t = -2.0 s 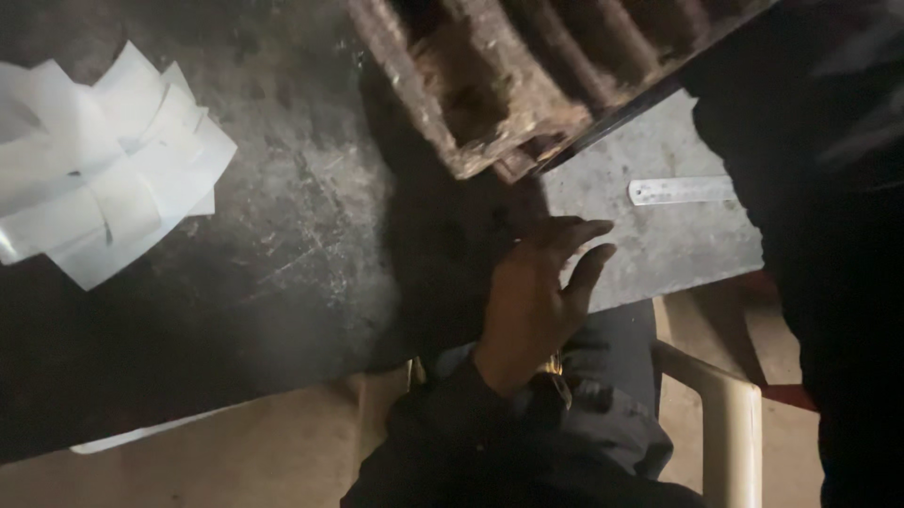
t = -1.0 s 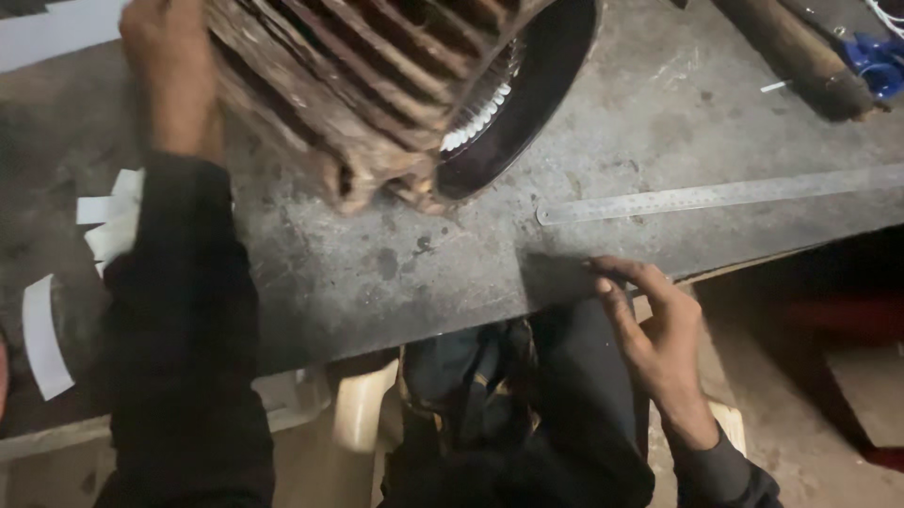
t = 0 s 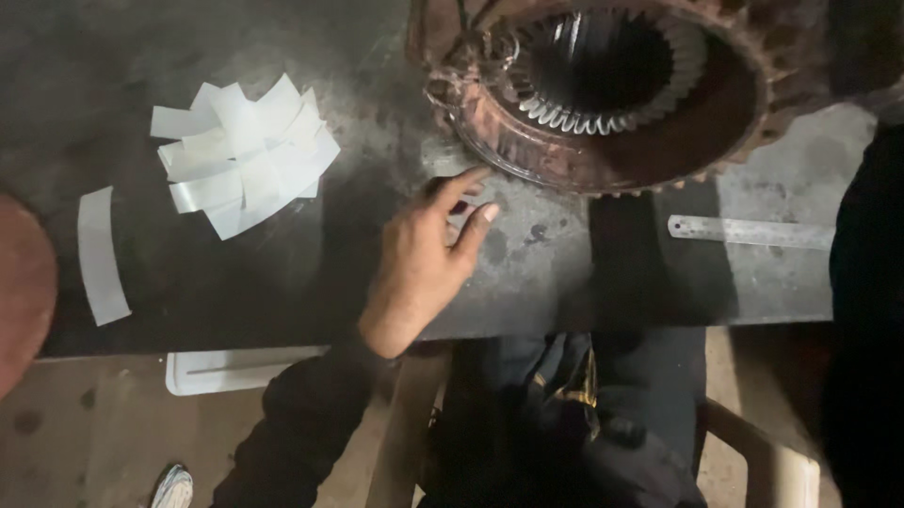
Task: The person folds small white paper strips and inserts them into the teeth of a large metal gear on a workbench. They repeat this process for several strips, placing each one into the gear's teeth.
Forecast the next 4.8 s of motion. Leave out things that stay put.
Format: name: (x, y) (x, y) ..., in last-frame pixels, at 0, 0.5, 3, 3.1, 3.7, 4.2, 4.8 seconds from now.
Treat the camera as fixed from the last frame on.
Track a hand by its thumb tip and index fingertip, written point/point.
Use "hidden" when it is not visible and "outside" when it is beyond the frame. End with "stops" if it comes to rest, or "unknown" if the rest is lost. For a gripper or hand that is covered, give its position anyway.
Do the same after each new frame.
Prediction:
large rusty ribbed metal motor housing (gear): (607, 71) (603, 82) (630, 72) (630, 74) (635, 82) (469, 61) (475, 96)
left hand: (495, 206)/(484, 162) (531, 164)/(515, 121) (527, 155)/(515, 126) (520, 147)/(509, 118) (467, 85)/(449, 59) (476, 53)/(469, 40) (513, 81)/(505, 69)
right hand: outside (835, 42)/(814, 39) (843, 27)/(829, 21) (839, 20)/(826, 14) outside (742, 149)/(725, 136) (662, 163)/(674, 114)

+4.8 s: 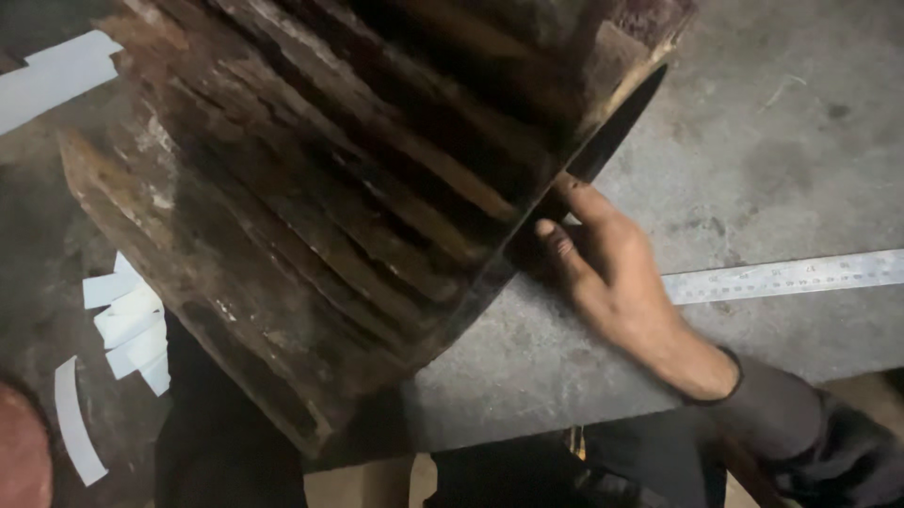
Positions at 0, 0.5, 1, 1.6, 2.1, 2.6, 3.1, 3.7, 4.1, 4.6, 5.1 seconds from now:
large rusty ribbed metal motor housing (gear): (353, 190) (350, 178) (364, 184) (341, 184) (334, 179) (383, 136) (338, 140) (357, 161) stops
left hand: (403, 149)/(396, 135) (405, 150)/(397, 134) (405, 151)/(397, 133) (381, 143)/(373, 125) (345, 108)/(339, 89) (8, 248)/(88, 149) (158, 231)/(117, 137) (164, 415)/(161, 261) (258, 461)/(198, 358) (328, 391)/(289, 364) (313, 354)/(309, 325)
right hand: (552, 232)/(553, 172) (544, 240)/(541, 168) (552, 226)/(547, 166) (548, 239)/(537, 179) (630, 146)/(661, 126) (616, 109)/(650, 88) (663, 224)/(709, 168) (712, 247)/(742, 209) (712, 247)/(738, 212) (678, 282)/(696, 248) (629, 275)/(626, 259)

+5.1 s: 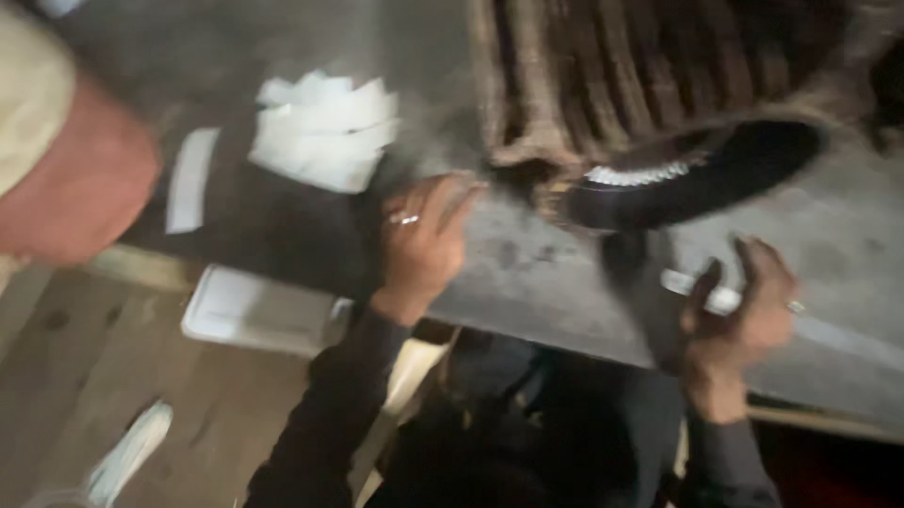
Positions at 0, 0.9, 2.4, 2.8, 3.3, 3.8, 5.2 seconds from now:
white paper strip: hidden hidden (635, 404) (642, 386) (646, 415) (628, 444) (648, 437)
left hand: (449, 219)/(472, 193) (338, 184)/(342, 171) (625, 374)/(633, 353) (629, 377)/(638, 358) (633, 381)/(645, 361) (639, 393)/(641, 367) (657, 377)/(657, 360)
right hand: (720, 262)/(735, 241) (805, 358)/(830, 335) (650, 393)/(659, 380) (657, 396)/(663, 379) (661, 397)/(677, 382) (661, 404)/(661, 387) (676, 388)/(684, 373)

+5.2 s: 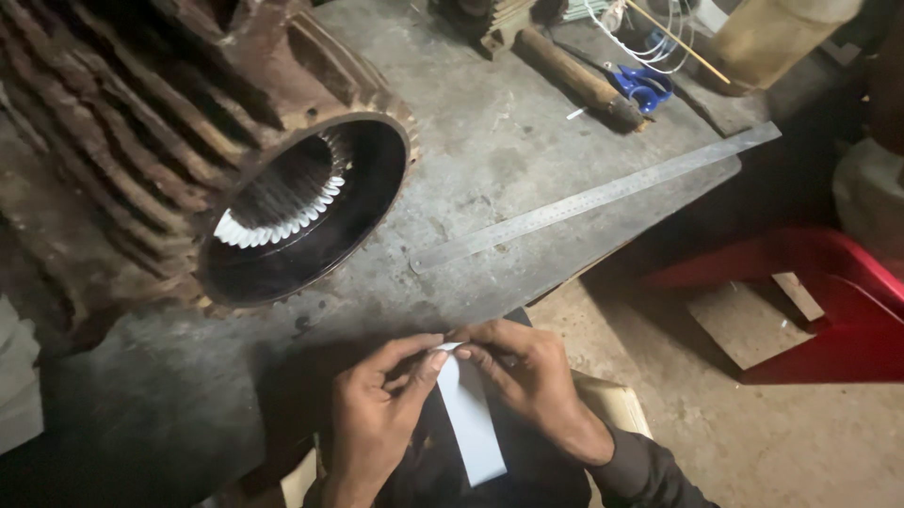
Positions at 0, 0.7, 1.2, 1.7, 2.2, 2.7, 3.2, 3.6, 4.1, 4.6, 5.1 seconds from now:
white paper strip: (469, 412) (454, 393) (447, 387) (441, 358) (443, 366) (464, 353) (463, 357) (459, 344) (470, 339) (477, 204) (481, 258)
left hand: (438, 359)/(436, 340) (437, 332)/(431, 311) (432, 320)/(431, 304) (420, 326)/(419, 313) (414, 324)/(412, 311) (446, 321)/(447, 307) (440, 318)/(441, 304) (438, 313)/(438, 299) (439, 307)/(440, 295) (436, 112)/(471, 69) (428, 207)/(463, 166)
right hand: (463, 351)/(460, 333) (466, 327)/(466, 304) (465, 308)/(465, 293) (554, 272)/(580, 231) (886, 181)/(902, 100) (470, 327)/(466, 302) (544, 239)/(584, 185) (596, 193)/(716, 134) (509, 292)/(500, 226) (721, 107)/(640, 42) (787, 220)/(716, 149)

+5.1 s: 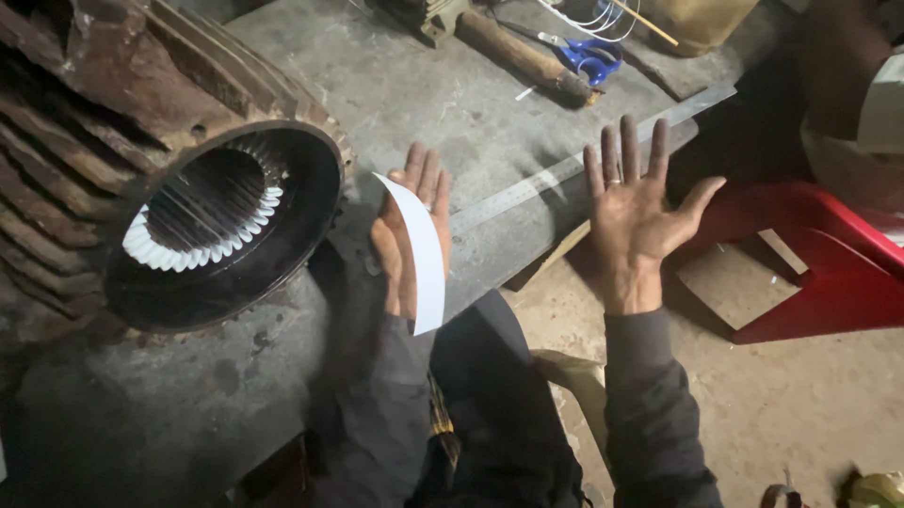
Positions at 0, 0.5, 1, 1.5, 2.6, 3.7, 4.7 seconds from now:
white paper strip: (427, 251) (430, 285) (447, 273) (464, 290) (457, 309) (434, 301) (438, 300)
left hand: (365, 205)/(396, 160) (399, 217)/(413, 212) (409, 218)/(428, 214) (452, 217)/(452, 210) (426, 246)/(424, 234) (422, 240)/(420, 233) (425, 241)/(427, 236)
right hand: (732, 178)/(660, 113) (530, 194)/(523, 181) (513, 22)/outside (509, 157)/(497, 127) (447, 237)/(445, 230) stops

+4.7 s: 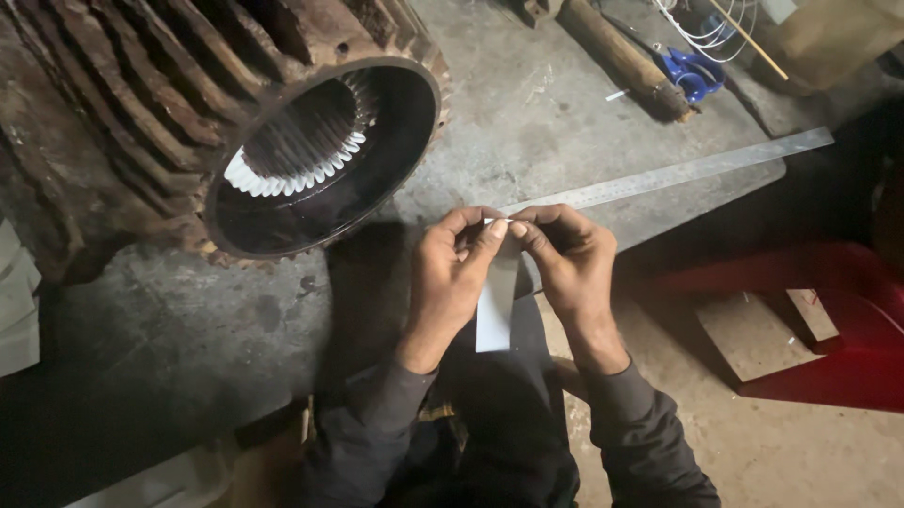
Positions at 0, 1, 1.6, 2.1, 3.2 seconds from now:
left hand: (503, 224)/(502, 220) (509, 230)/(508, 225) (515, 229)/(515, 226) (513, 227)/(509, 224) (521, 248)/(520, 246)
right hand: (517, 228)/(518, 222) (522, 231)/(521, 227) (529, 231)/(527, 226) (764, 159)/(750, 72) (538, 244)/(535, 242)

